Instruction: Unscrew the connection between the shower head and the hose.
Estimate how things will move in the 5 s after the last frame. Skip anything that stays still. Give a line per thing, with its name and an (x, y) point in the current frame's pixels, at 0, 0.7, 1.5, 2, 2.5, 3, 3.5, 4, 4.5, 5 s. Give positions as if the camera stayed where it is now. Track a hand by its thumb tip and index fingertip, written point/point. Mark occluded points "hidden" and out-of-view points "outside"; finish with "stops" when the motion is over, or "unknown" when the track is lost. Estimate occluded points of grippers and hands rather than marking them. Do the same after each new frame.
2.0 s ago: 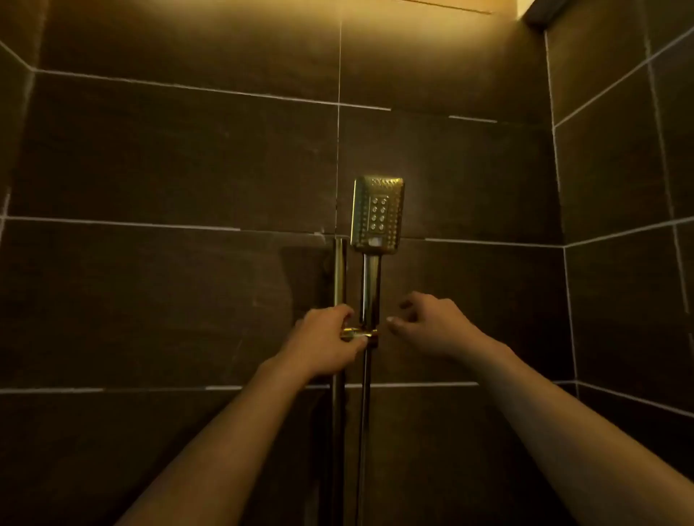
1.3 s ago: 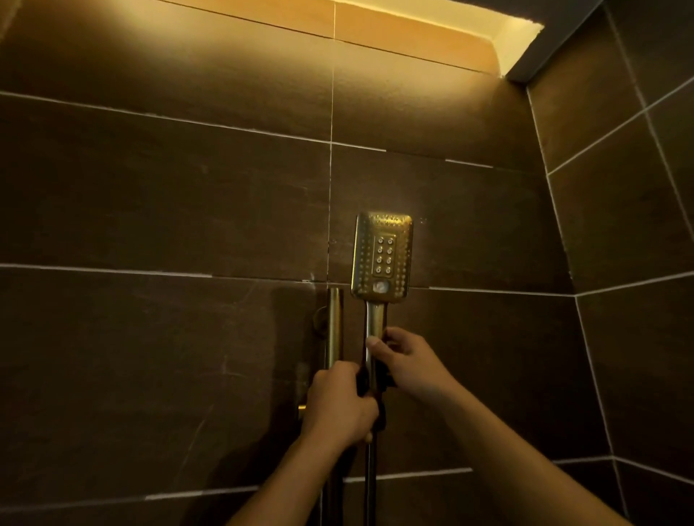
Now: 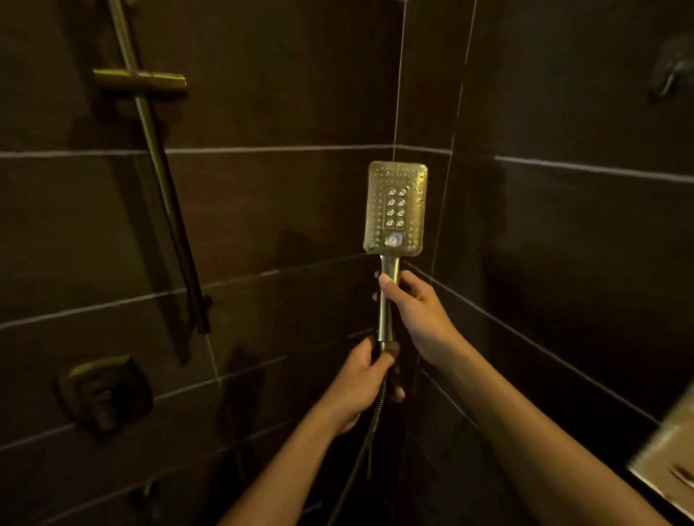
rectangular chrome handheld shower head: (394, 235) (388, 329) (334, 332) (336, 324) (348, 324) (358, 333) (342, 331) (325, 332) (333, 336) (357, 342)
flexible metal shower hose: (365, 445) outside outside outside outside outside outside outside outside outside
left hand: (394, 351)/(399, 350) (377, 452)/(375, 444) (344, 443)/(338, 444) (357, 429)/(353, 427) (357, 430)/(349, 428) (354, 428)/(347, 427) (349, 433)/(354, 433) (349, 443)/(346, 444) (358, 447)/(348, 443) (355, 450)/(351, 453)
right hand: (380, 281)/(375, 288) (342, 354)/(351, 374) (333, 369)/(324, 378) (328, 380)/(330, 372) (338, 382)/(333, 373) (325, 382)/(325, 378) (312, 382)/(332, 375) (312, 383)/(321, 385) (331, 385)/(328, 381) (324, 394)/(332, 378)

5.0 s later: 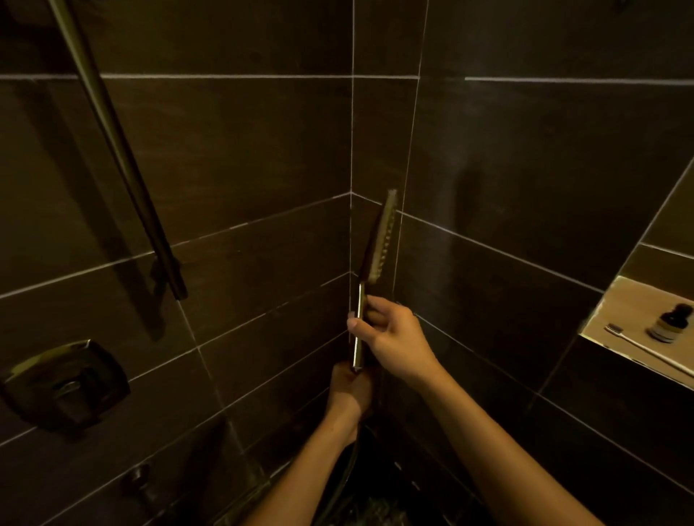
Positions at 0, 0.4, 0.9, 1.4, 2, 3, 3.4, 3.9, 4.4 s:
rectangular chrome handheld shower head: (376, 262) (369, 264) (362, 260) (346, 262) (362, 259) (348, 264) (352, 261) (353, 264) (368, 265)
right hand: (346, 319)/(347, 306) (361, 311)/(350, 311) (347, 302)/(347, 306) (348, 310)/(344, 296) (362, 305)/(347, 298) (354, 294)/(340, 302) (356, 304)/(352, 287) (367, 303)/(353, 295) (368, 294)/(338, 303)

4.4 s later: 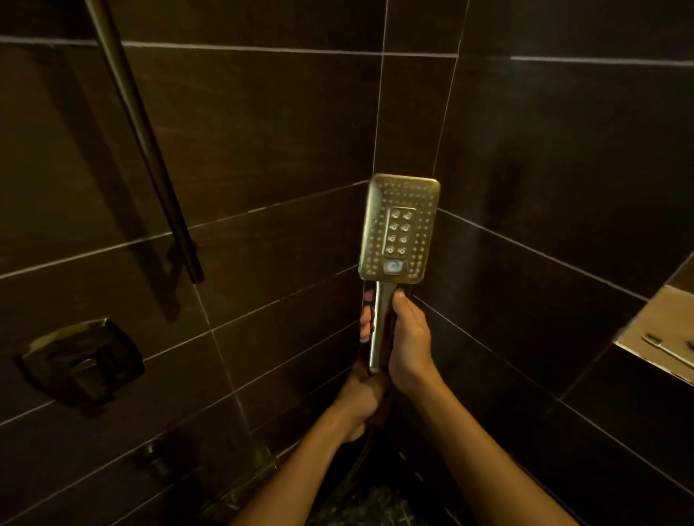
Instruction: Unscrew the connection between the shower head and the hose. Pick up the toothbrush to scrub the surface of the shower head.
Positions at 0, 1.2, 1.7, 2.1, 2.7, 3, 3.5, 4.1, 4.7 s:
rectangular chrome handheld shower head: (395, 258) (410, 246) (391, 352) (388, 437) (398, 511) (386, 465) (356, 240) (292, 53) (288, 26)
flexible metal shower hose: (354, 471) (335, 464) outside (259, 500) (274, 511) (278, 504) (290, 306) (168, 101) (190, 151)
left hand: (395, 369)/(388, 366) (385, 353)/(380, 370) (353, 407)/(348, 417) (346, 476)/(342, 482) outside (352, 463)/(351, 465) (317, 227)/(318, 229) outside outside
right hand: (394, 290)/(362, 297) (372, 270)/(371, 289) (378, 368)/(386, 370) (384, 452)/(384, 455) (393, 524)/outside (380, 471)/(378, 486) (352, 256)/(342, 266) (285, 76)/(275, 76) (282, 37)/(271, 65)

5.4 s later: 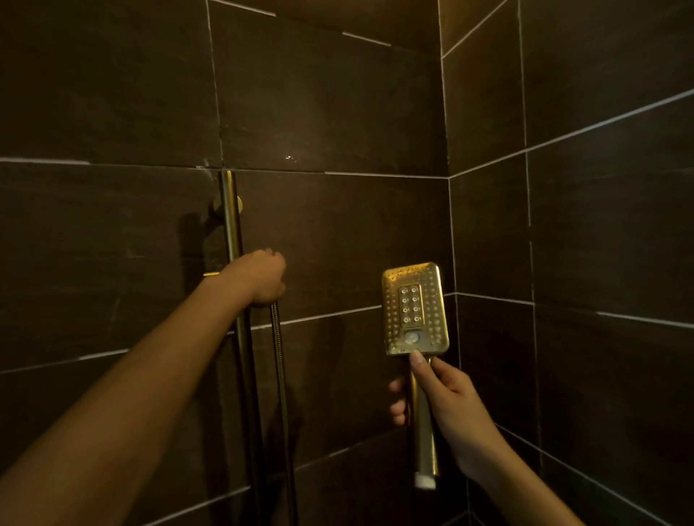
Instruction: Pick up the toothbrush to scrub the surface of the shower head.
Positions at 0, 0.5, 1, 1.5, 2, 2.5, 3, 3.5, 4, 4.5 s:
rectangular chrome handheld shower head: (416, 341) (558, 406) outside outside outside outside outside outside outside outside
flexible metal shower hose: (284, 412) outside stops
left hand: (279, 282)/(278, 262) outside/(586, 512) outside unknown
right hand: (416, 354)/(398, 357) (561, 432)/(534, 430) outside outside outside outside outside outside outside outside

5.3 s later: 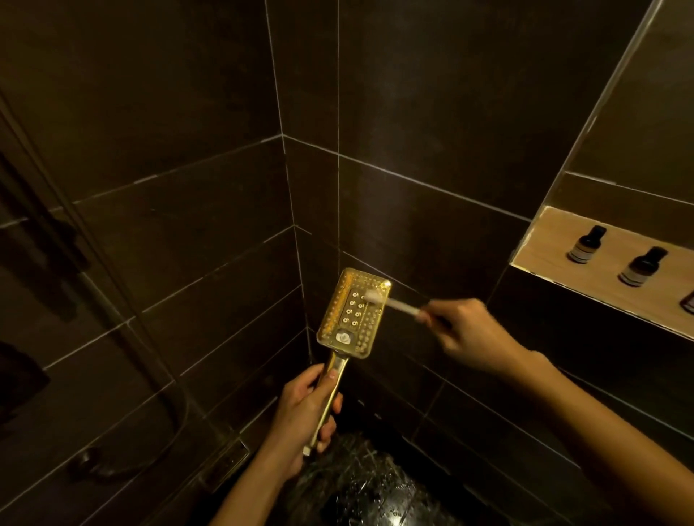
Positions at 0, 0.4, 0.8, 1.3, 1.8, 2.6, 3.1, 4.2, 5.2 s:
rectangular chrome handheld shower head: (347, 335) (350, 333) (353, 332) (346, 333) (346, 334) (352, 335) (361, 341) stops
white toothbrush with dark bristles: (410, 309) (409, 322) (418, 310) (422, 306) (411, 319) (414, 300) (415, 302) (382, 335) (424, 303)
right hand: (419, 320)/(414, 324) (417, 329)/(413, 337) (426, 321)/(422, 327) (430, 317)/(428, 324) (418, 327)/(418, 335) (421, 313)/(416, 318) (420, 313)/(415, 320) (392, 338)/(388, 344) (427, 317)/(423, 325)

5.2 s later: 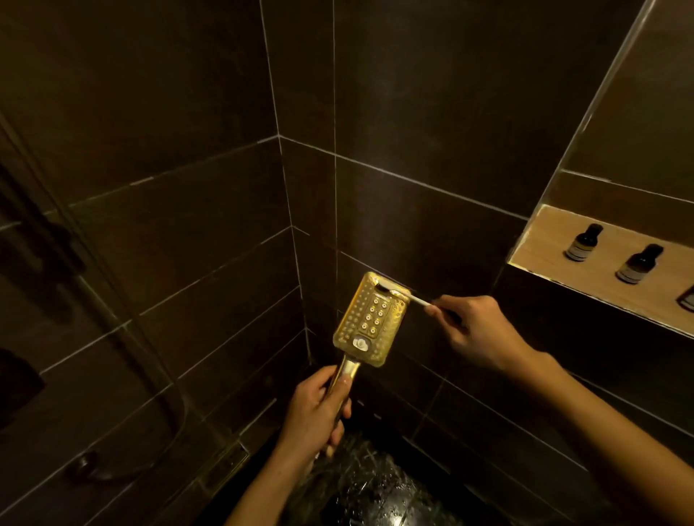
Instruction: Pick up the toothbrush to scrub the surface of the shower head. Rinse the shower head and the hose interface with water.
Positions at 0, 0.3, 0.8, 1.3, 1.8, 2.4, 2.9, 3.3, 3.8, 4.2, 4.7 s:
rectangular chrome handheld shower head: (363, 342) (363, 342) (371, 338) (408, 339) (440, 329) (466, 320) (464, 320) (432, 303) (341, 254) (213, 167) outside
white toothbrush with dark bristles: (422, 303) (412, 335) (425, 355) (440, 330) (462, 350) (572, 268) (576, 274) (580, 275) (580, 275) hidden hidden
left hand: (350, 374)/(359, 379) (350, 376)/(358, 378) (361, 373)/(371, 381) (391, 371)/(398, 372) (425, 361)/(433, 367) (460, 353)/(469, 355) (459, 353)/(469, 355) (432, 338)/(440, 348) (343, 318)/(352, 321) (229, 250)/(233, 266) outside
right hand: (425, 317)/(421, 325) (425, 334)/(426, 343) (434, 355)/(436, 367) (449, 333)/(446, 340) (471, 354)/(465, 359) (579, 275)/(574, 265) (584, 277)/(578, 267) (473, 310)/(467, 305) (333, 281)/(332, 290) (206, 212)/(201, 211) (67, 8)/outside

